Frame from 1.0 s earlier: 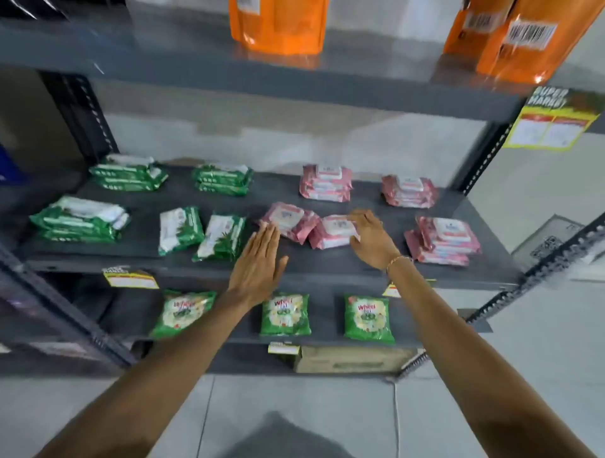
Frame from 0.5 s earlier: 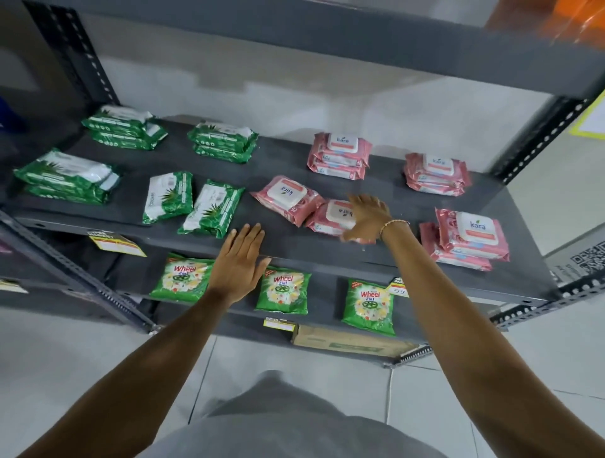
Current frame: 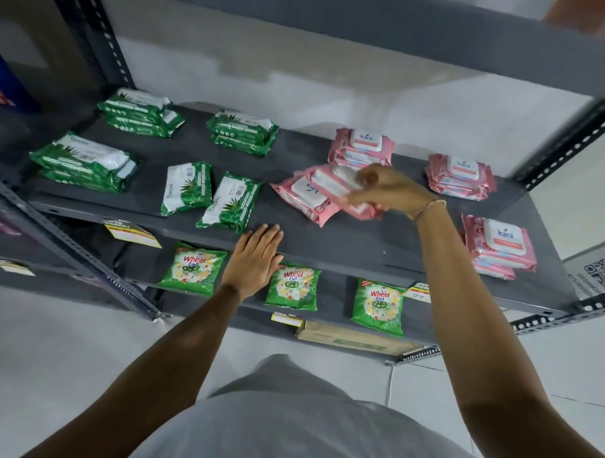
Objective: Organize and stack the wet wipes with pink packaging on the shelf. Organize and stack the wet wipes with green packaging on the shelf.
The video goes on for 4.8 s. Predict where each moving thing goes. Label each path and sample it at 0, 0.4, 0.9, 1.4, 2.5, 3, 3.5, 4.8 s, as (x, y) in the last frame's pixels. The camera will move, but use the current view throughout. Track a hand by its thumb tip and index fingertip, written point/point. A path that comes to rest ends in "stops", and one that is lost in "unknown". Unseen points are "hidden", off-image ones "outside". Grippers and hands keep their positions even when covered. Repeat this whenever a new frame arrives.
pink wet wipes pack: (342, 191) (306, 178) (312, 180) (325, 190) (361, 202) (357, 204) stops
pink wet wipes pack: (304, 197) (304, 197) (324, 213) (336, 216) (358, 233) stops
green wet wipes pack: (231, 202) (231, 202) (231, 202) (231, 202) (231, 202) (231, 202) (230, 194) (207, 178)
green wet wipes pack: (186, 187) (186, 187) (186, 187) (186, 187) (186, 187) (186, 187) (186, 187) (188, 204)
left hand: (279, 254)/(274, 233) (279, 254)/(275, 233) (309, 179)/(315, 200) (324, 192)/(312, 211) (355, 201)/(347, 216) (286, 175)/(285, 168) (144, 231)/(139, 200) (181, 172)/(182, 180)
right hand: (345, 203)/(354, 191) (302, 199)/(327, 175) (321, 186)/(326, 198) (342, 181)/(347, 195) (380, 212)/(381, 228) (378, 188)/(382, 196) (195, 214)/(241, 179) (186, 187)/(225, 192)

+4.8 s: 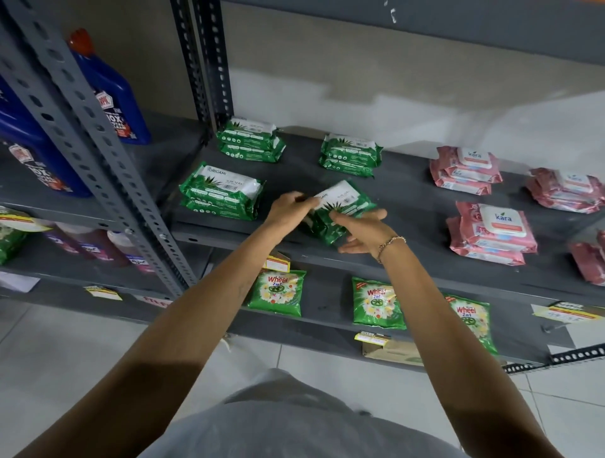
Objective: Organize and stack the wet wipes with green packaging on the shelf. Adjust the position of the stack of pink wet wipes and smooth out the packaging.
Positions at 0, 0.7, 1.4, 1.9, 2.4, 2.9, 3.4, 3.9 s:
pink wet wipes pack: (497, 224) (497, 224) (497, 224) (497, 224) (497, 224) (506, 226) (524, 227) (524, 227)
pink wet wipes pack: (486, 251) (486, 251) (486, 251) (486, 251) (486, 251) (481, 253) (452, 250) (452, 250)
green wet wipes pack: (329, 229) (341, 228) (341, 228) (370, 231) (370, 231) (370, 231) (370, 231) hidden
left hand: (320, 198)/(312, 205) (327, 189)/(312, 201) (323, 196)/(318, 206) (369, 187)/(358, 172) (420, 196)/(409, 184) (478, 221)/(469, 237) (388, 178)/(375, 185) (366, 204)/(356, 183)
right hand: (329, 212)/(353, 216) (359, 206)/(364, 222) (361, 201)/(367, 222) (436, 200)/(428, 204) (537, 189)/(525, 210) (518, 227)/(508, 241) (508, 197)/(509, 186) (478, 216)/(484, 201)

